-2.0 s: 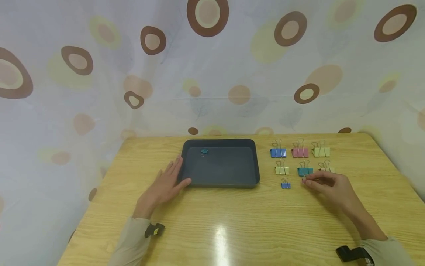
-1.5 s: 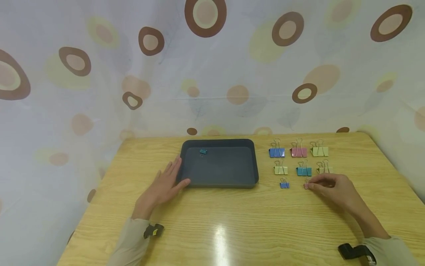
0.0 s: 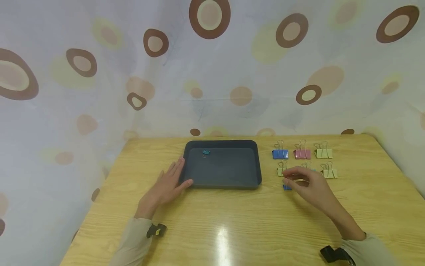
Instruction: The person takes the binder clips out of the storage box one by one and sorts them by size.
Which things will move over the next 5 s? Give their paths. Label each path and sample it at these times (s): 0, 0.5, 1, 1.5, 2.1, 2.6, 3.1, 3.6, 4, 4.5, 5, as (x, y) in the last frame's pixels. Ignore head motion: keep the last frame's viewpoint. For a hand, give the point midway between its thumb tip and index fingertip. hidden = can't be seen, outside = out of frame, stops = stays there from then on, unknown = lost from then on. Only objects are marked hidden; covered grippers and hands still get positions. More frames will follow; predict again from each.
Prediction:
small teal binder clip: (206, 152) (206, 152) (206, 152) (206, 152) (206, 152) (206, 152) (206, 155) (207, 156) (216, 154) (228, 153) (238, 157)
right hand: (285, 175) (261, 166) (238, 159) (221, 153) (214, 150) (210, 150) (209, 152) (212, 153) (219, 151) (233, 150) (243, 155)

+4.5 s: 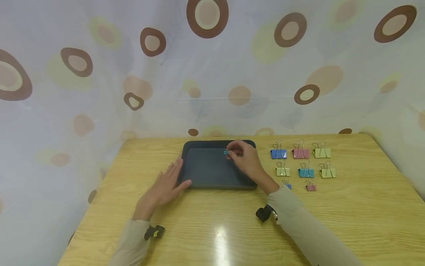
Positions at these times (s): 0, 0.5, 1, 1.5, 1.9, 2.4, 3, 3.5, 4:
small teal binder clip: (226, 153) (236, 157) (242, 162) (248, 165) (259, 169) (275, 173) (283, 171) (296, 177) (325, 181)
right hand: (232, 150) (241, 155) (248, 160) (254, 165) (263, 170) (277, 172) (285, 170) (297, 176) (326, 180)

